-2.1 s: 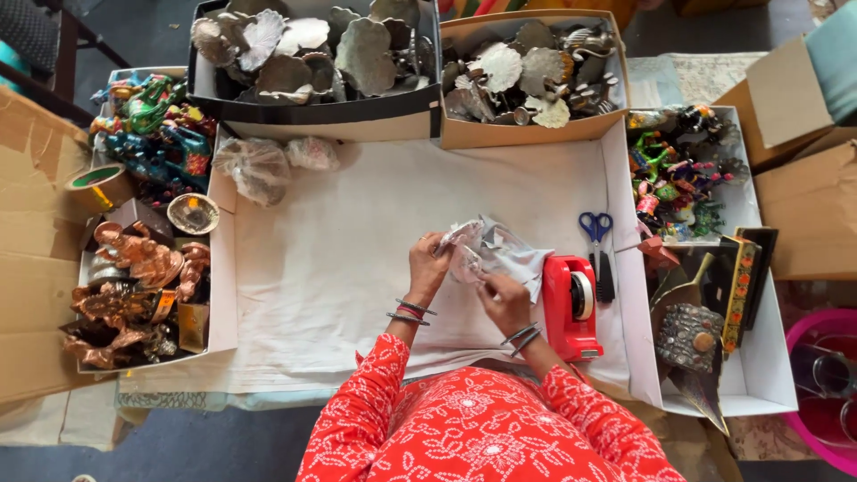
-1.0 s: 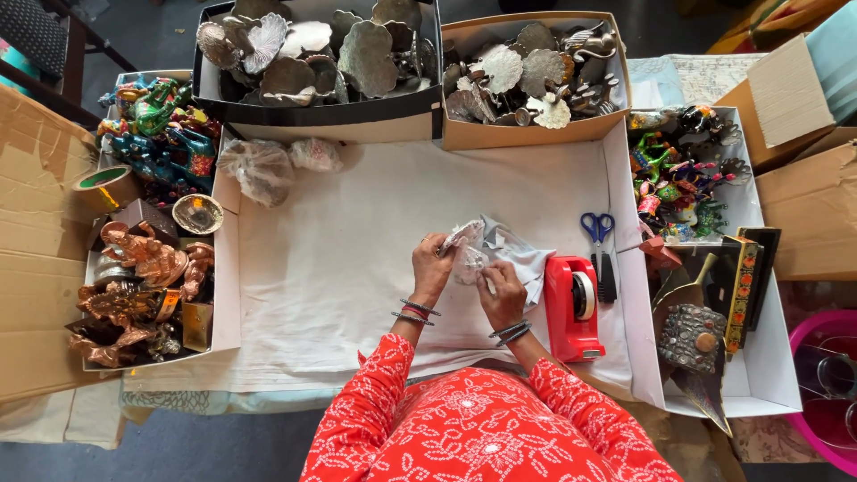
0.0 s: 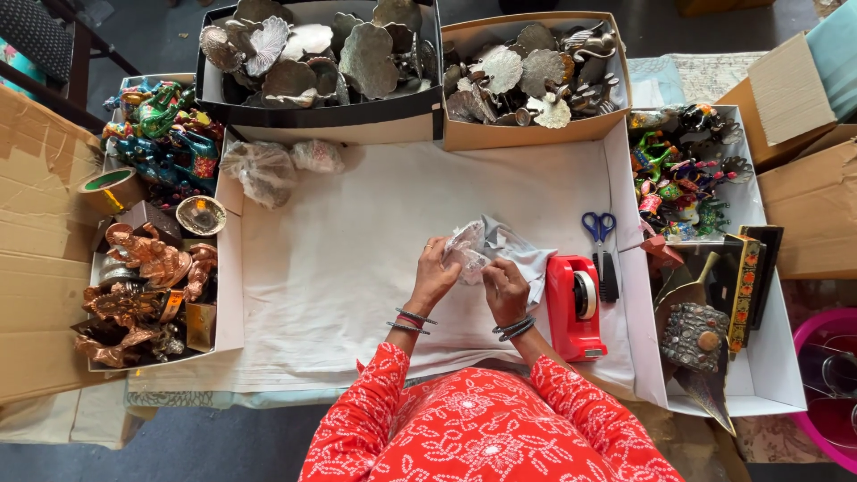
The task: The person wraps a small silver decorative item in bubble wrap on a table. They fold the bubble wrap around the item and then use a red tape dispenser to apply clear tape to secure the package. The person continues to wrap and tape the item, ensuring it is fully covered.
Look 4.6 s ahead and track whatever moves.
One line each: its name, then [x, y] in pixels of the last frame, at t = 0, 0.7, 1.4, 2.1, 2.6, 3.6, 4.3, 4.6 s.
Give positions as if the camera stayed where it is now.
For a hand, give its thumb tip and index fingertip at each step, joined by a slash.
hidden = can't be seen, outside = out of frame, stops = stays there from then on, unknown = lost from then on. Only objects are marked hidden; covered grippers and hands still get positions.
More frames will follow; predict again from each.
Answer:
left hand: [454, 263]/[454, 237] [481, 272]/[443, 224] [477, 257]/[456, 230] [473, 259]/[453, 235] [463, 274]/[463, 262] [473, 257]/[474, 254] [492, 287]/[475, 257] [485, 274]/[478, 259]
right hand: [483, 271]/[486, 269] [481, 278]/[480, 274] [481, 280]/[480, 272] [478, 264]/[487, 262] [475, 265]/[487, 263] [485, 257]/[476, 236] [486, 260]/[492, 254] [494, 268]/[488, 243]

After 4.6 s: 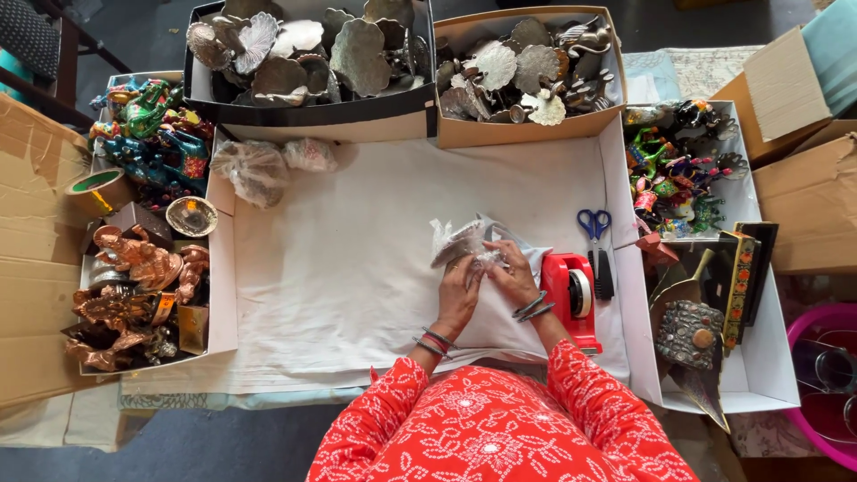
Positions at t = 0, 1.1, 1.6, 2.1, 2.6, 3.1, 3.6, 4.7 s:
left hand: [482, 269]/[475, 255] [489, 273]/[472, 251] [483, 265]/[476, 254] [485, 267]/[478, 255] [483, 265]/[462, 240] [483, 265]/[470, 251] [484, 265]/[455, 248] [479, 263]/[471, 254]
right hand: [492, 264]/[485, 239] [490, 267]/[491, 259] [513, 275]/[517, 266] [483, 241]/[487, 243] [488, 252]/[484, 243] [482, 273]/[475, 253] [482, 237]/[483, 239] [486, 273]/[480, 257]

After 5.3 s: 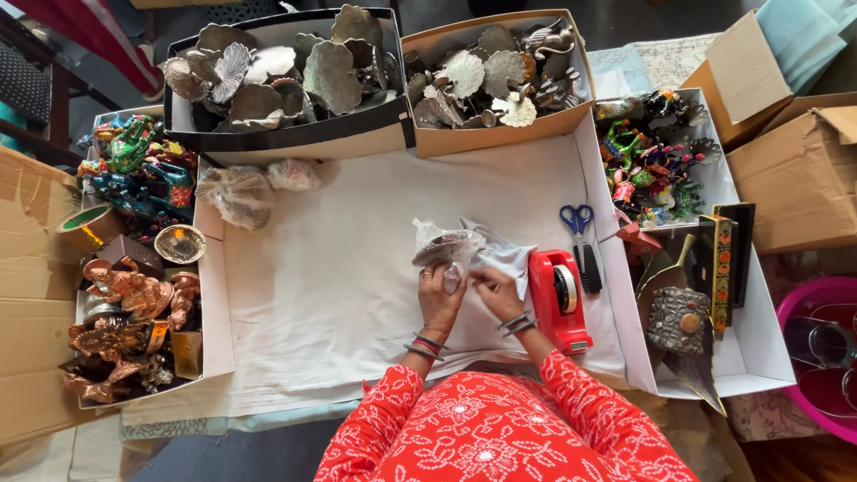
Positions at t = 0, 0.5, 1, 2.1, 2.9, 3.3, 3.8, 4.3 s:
left hand: [466, 277]/[450, 262] [463, 276]/[445, 252] [461, 272]/[440, 250] [460, 276]/[448, 254] [456, 277]/[440, 254] [462, 284]/[448, 262] [457, 283]/[447, 262] [454, 280]/[432, 261]
right hand: [472, 284]/[469, 271] [457, 256]/[458, 253] [464, 266]/[450, 255] [460, 254]/[448, 246] [465, 281]/[463, 273] [472, 257]/[468, 249] [478, 262]/[477, 251] [438, 257]/[432, 252]

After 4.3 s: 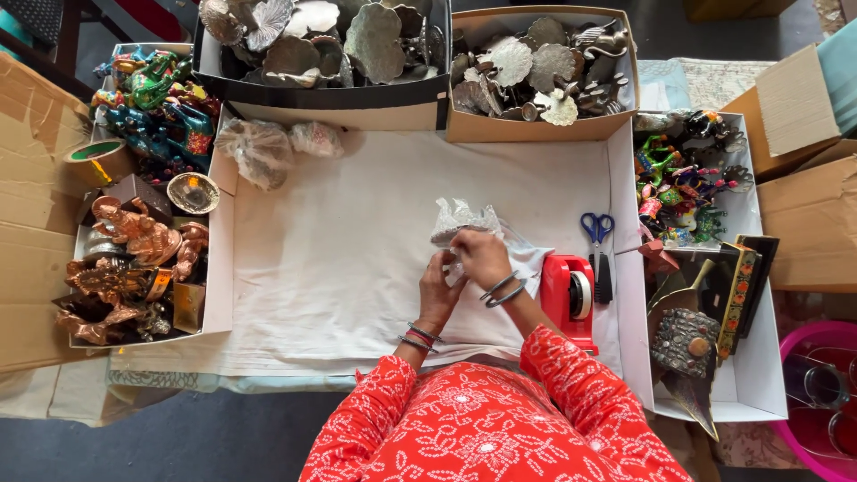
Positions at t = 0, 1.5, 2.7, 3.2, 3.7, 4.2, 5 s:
left hand: [470, 273]/[451, 250] [457, 271]/[453, 252] [461, 246]/[466, 233] [463, 278]/[460, 258] [484, 266]/[483, 249] [488, 259]/[482, 252] [490, 278]/[484, 254]
right hand: [458, 247]/[452, 242] [480, 269]/[484, 261] [475, 269]/[473, 248] [472, 255]/[477, 254] [495, 257]/[494, 255] [486, 281]/[496, 275] [485, 268]/[483, 250]

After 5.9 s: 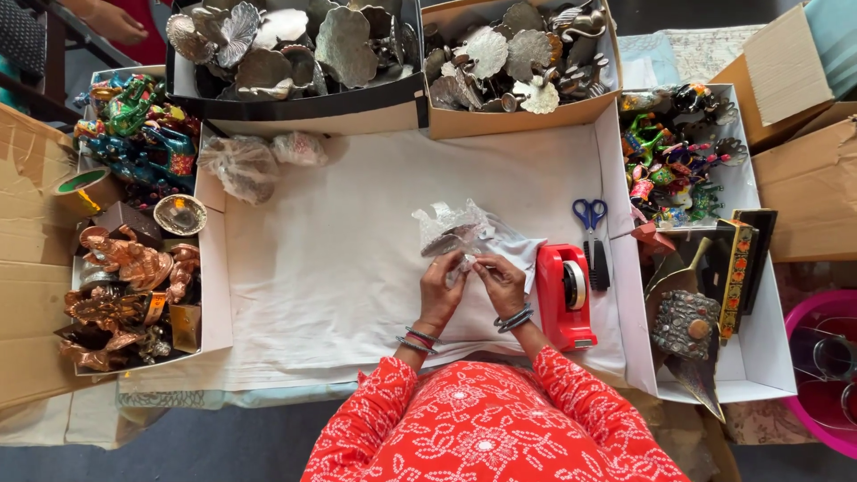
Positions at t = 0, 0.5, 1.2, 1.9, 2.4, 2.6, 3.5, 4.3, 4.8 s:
silver ornament in clear bubble wrap: [453, 237] [453, 237] [451, 236] [450, 233] [462, 230] stops
left hand: [467, 270]/[460, 251] [471, 280]/[467, 279] [467, 271]/[456, 259] [470, 274]/[473, 255] [486, 263]/[480, 252] [496, 265]/[492, 253] [496, 263]/[491, 255] [493, 262]/[487, 253] [492, 262]/[485, 250]
right hand: [475, 266]/[475, 258] [475, 265]/[477, 259] [474, 265]/[473, 260] [474, 260]/[479, 257] [486, 261]/[489, 258] [500, 270]/[494, 259] [599, 325]/[599, 325] [570, 335]/[565, 333] [500, 254]/[497, 259]

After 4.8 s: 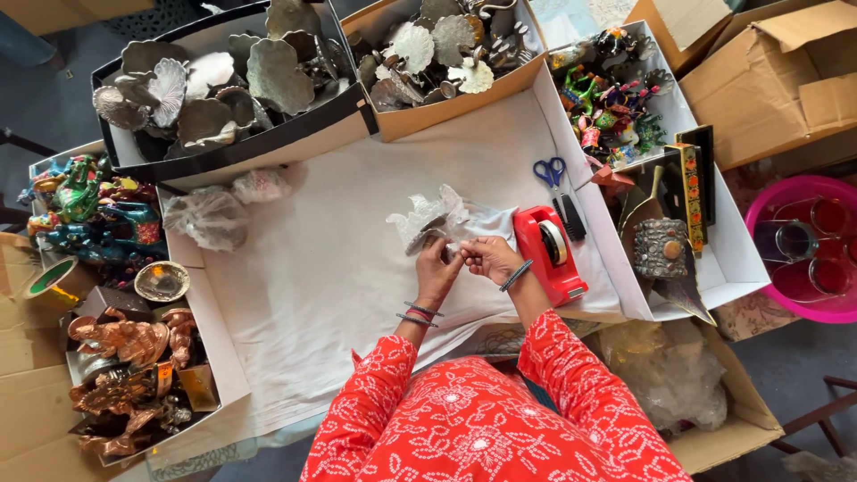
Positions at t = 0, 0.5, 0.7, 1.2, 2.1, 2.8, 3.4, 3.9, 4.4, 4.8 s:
right hand: [467, 241]/[465, 247] [456, 247]/[463, 250] [457, 247]/[461, 256] [470, 248]/[470, 246] [481, 253]/[487, 230] [461, 251]/[455, 242] [596, 279]/[597, 273] [573, 278]/[576, 276] [584, 302]/[587, 298] [553, 318]/[552, 316]

